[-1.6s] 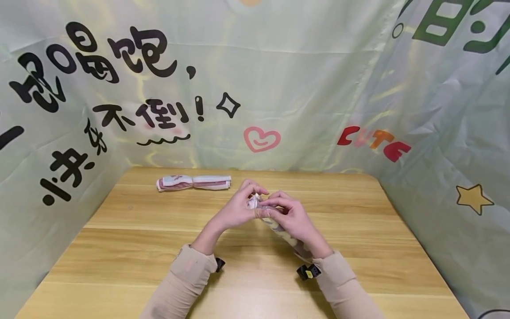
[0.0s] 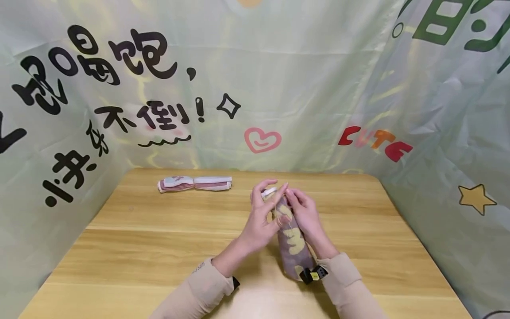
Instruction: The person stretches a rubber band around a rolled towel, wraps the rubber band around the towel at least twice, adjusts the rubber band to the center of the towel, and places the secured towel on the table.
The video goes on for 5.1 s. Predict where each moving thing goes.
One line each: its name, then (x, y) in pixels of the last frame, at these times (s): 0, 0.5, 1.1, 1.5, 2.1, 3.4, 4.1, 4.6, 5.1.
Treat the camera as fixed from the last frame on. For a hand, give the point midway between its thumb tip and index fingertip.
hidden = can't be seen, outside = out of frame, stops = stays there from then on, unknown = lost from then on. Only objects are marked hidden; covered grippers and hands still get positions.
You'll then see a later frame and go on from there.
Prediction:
purple and yellow rolled towel: (288, 233) (281, 232) (286, 218) (285, 215) (279, 208) (287, 214) (283, 233) (270, 250) (272, 253)
thin rubber band: (279, 197) (272, 204) (284, 191) (282, 186) (253, 202) (263, 202) (260, 202) stops
left hand: (291, 201) (288, 201) (281, 193) (276, 191) (279, 205) (269, 202) (261, 195) (265, 199) (266, 200)
right hand: (288, 190) (275, 200) (295, 184) (292, 187) (276, 209) (275, 210) (274, 204) (270, 207) (270, 207)

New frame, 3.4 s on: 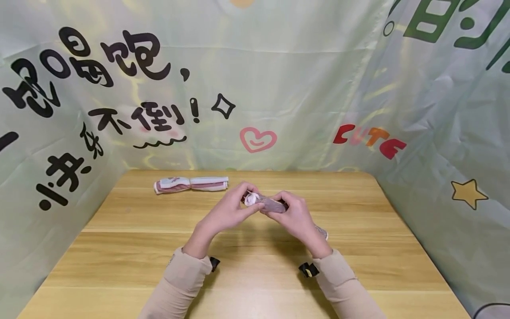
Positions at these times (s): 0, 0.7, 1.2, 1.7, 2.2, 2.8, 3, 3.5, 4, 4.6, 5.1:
purple and yellow rolled towel: (283, 213) (278, 231) (266, 248) (268, 252) (258, 253) (257, 256) (256, 254) (268, 252) (263, 252) (261, 245) (260, 250)

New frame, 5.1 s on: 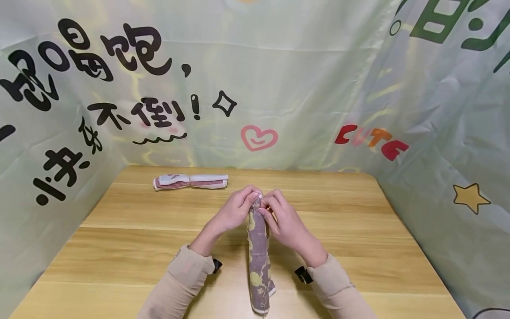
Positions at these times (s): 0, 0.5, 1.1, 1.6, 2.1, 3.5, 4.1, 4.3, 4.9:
purple and yellow rolled towel: (259, 251) (271, 235) (262, 245) (263, 250) (263, 249) (262, 236) (254, 247) (257, 247) (262, 244)
thin rubber band: (257, 207) (257, 199) (249, 205) (251, 208) (255, 209) (249, 202) (243, 204) (244, 205) (250, 208)
left hand: (264, 196) (260, 190) (255, 194) (258, 196) (262, 197) (254, 187) (252, 193) (251, 193) (257, 195)

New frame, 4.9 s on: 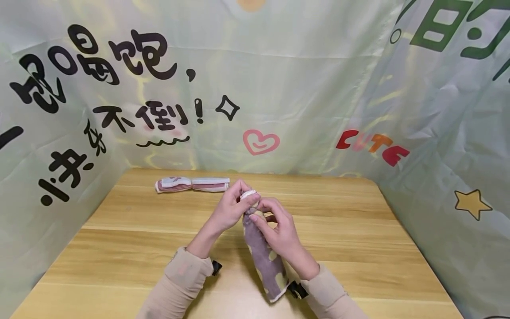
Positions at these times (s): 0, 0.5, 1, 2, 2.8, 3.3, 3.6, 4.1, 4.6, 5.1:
purple and yellow rolled towel: (263, 246) (265, 246) (266, 245) (269, 246) (270, 244) (271, 242) (271, 242) (272, 244) (269, 234) (259, 242)
left hand: (259, 198) (259, 199) (254, 199) (259, 200) (256, 197) (253, 194) (255, 195) (255, 196) (249, 189) (254, 194)

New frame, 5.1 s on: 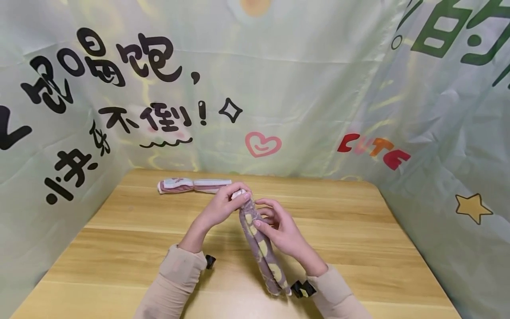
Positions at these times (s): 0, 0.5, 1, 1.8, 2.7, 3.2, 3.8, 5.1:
thin rubber band: (247, 206) (251, 208) (254, 211) (251, 205) (258, 211) (259, 213) (254, 211) (250, 207)

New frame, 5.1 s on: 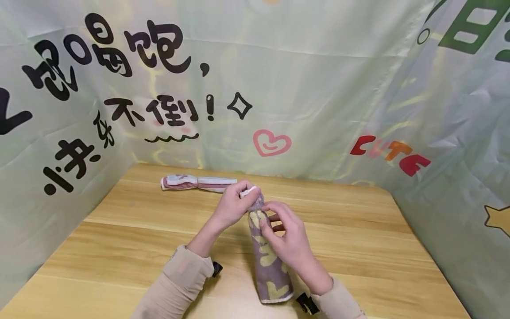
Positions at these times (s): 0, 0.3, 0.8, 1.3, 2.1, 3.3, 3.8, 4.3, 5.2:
thin rubber band: (257, 209) (261, 214) (260, 217) (263, 216) (257, 212) (260, 220) (261, 216) (257, 213) (260, 221)
right hand: (265, 217) (264, 221) (264, 228) (267, 223) (264, 218) (266, 227) (269, 216) (266, 217) (266, 226)

